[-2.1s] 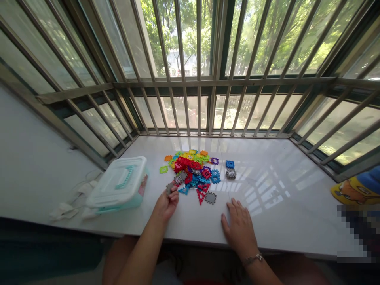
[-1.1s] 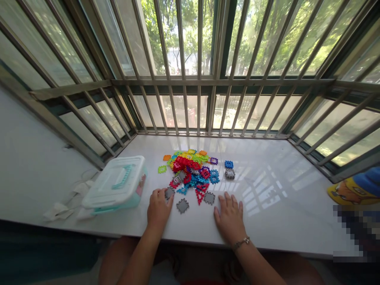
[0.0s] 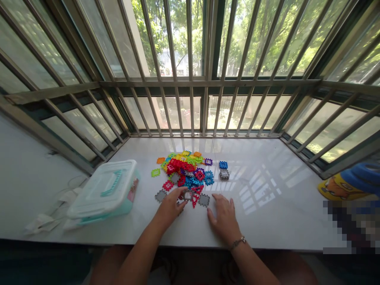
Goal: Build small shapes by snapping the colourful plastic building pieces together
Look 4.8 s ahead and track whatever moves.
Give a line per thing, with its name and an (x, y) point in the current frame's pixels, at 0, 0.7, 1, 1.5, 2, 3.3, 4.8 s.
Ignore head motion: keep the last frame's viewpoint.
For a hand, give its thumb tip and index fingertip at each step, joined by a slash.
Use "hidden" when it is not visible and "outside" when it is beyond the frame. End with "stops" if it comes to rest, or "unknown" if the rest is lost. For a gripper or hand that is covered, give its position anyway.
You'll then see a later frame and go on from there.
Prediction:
grey cut-out square tile: (188, 196) (212, 203) (209, 201) (210, 202) (218, 188) (224, 172) hidden
stack of grey square tiles: (224, 174) (224, 174) (224, 174) (224, 174) (224, 174) (224, 174) (234, 170)
left hand: (184, 201)/(187, 188) (209, 204)/(208, 197) (206, 199)/(204, 195) (207, 200)/(205, 195) (197, 224)/(200, 224) (197, 226)/(198, 233) (196, 226)/(198, 233)
right hand: (211, 209)/(212, 196) (215, 202)/(218, 202) (211, 207)/(214, 196) (208, 207)/(211, 196) (216, 192)/(221, 184) (222, 179)/(224, 168) (235, 175)/(234, 170)

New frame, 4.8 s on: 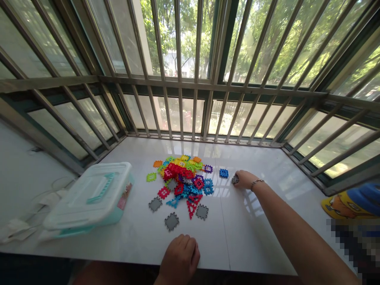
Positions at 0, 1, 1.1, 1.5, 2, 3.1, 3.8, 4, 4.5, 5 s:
stack of grey square tiles: (235, 180) (235, 177) (234, 175) (232, 172) (234, 173) stops
grey cut-out square tile: hidden hidden hidden hidden hidden hidden (210, 192) (217, 196) stops
left hand: (193, 244)/(194, 252) (193, 244)/(194, 252) (193, 244)/(194, 252) (193, 244)/(194, 252) (193, 245)/(194, 252) (192, 245)/(194, 252) (192, 245)/(194, 253) (193, 244)/(193, 253) (191, 242)/(193, 249) (180, 185)/(183, 183)
right hand: (236, 185)/(235, 179) (234, 182)/(236, 177) (234, 181)/(234, 176) (234, 179)/(232, 172) (235, 180)/(233, 169) (187, 188)/(184, 182) (213, 190)/(213, 193) (219, 192)/(219, 195) stops

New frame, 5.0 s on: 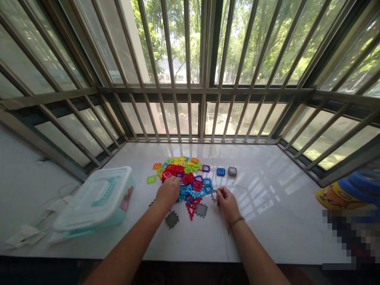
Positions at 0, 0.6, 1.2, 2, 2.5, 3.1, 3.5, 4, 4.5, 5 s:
grey cut-out square tile: (215, 196) (216, 196) (214, 190) (232, 185) (230, 183) (233, 169) stops
grey cut-out square tile: hidden (179, 184) (191, 227) (173, 233) stops
left hand: (179, 184)/(182, 183) (176, 185)/(177, 182) (188, 224)/(188, 222) (170, 232)/(170, 229) stops
right hand: (216, 190)/(217, 194) (217, 190)/(218, 194) (215, 190)/(215, 187) (232, 188)/(233, 185) (226, 184)/(231, 181) (230, 168)/(238, 166) stops

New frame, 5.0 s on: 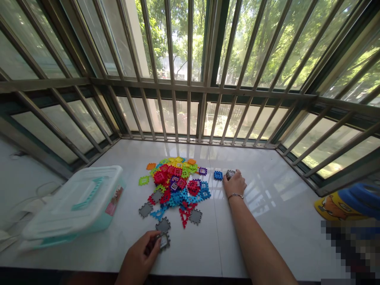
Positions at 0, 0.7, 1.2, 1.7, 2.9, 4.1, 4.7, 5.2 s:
grey cut-out square tile: (163, 241) (161, 238) (159, 230) (186, 217) (192, 226) (193, 217) (191, 216) (244, 181)
left hand: (160, 240)/(160, 237) (158, 240)/(157, 236) (156, 233)/(154, 231) (183, 219)/(179, 215) (184, 229)/(191, 229) (193, 227)/(191, 223) stops
right hand: (226, 175)/(236, 170) (226, 174)/(238, 170) (221, 193)/(235, 184) (194, 227)/(195, 210) (198, 219)/(194, 222) (194, 224)/(195, 210) (193, 223)/(193, 207) (240, 183)/(238, 181)

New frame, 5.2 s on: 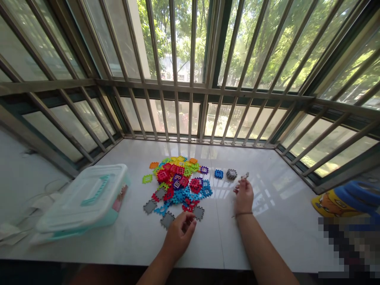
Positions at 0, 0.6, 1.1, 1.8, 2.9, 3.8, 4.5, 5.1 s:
grey cut-out square tile: (244, 179) (234, 172) (232, 172) hidden hidden hidden hidden hidden
light blue cut-out square tile: hidden hidden hidden hidden hidden (208, 195) (220, 184) (217, 186)
right hand: (241, 180)/(239, 179) (233, 174)/(237, 170) (233, 176)/(235, 169) (223, 172)/(228, 174) (223, 174)/(230, 170) (207, 199)/(208, 195) (223, 184)/(222, 188) (218, 190)/(217, 187)

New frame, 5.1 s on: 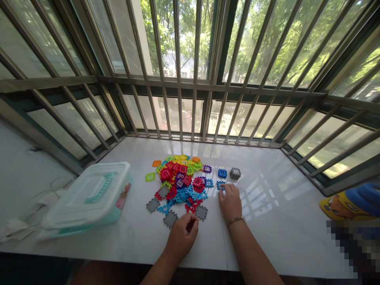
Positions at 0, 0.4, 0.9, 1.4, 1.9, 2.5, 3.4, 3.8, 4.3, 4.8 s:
light blue cut-out square tile: (208, 183) (208, 183) (208, 183) (208, 183) (208, 183) (208, 183) (208, 184) (212, 192) (218, 192) (228, 186)
red cut-out square tile: (199, 184) (199, 184) (199, 184) (200, 184) (199, 193) (200, 198) stops
left hand: (196, 222)/(197, 225) (196, 222)/(197, 225) (196, 222)/(197, 225) (196, 222)/(197, 225) (190, 214)/(194, 207) (199, 229)/(201, 212) (197, 223)/(201, 211) (195, 220)/(197, 213) stops
right hand: (221, 189)/(220, 186) (219, 192)/(218, 185) (200, 204)/(195, 194) (204, 199)/(201, 195) (201, 199)/(200, 191) (214, 193)/(210, 191) (207, 192)/(205, 186) (212, 193)/(215, 189) (218, 193)/(219, 193) (231, 189)/(228, 186)

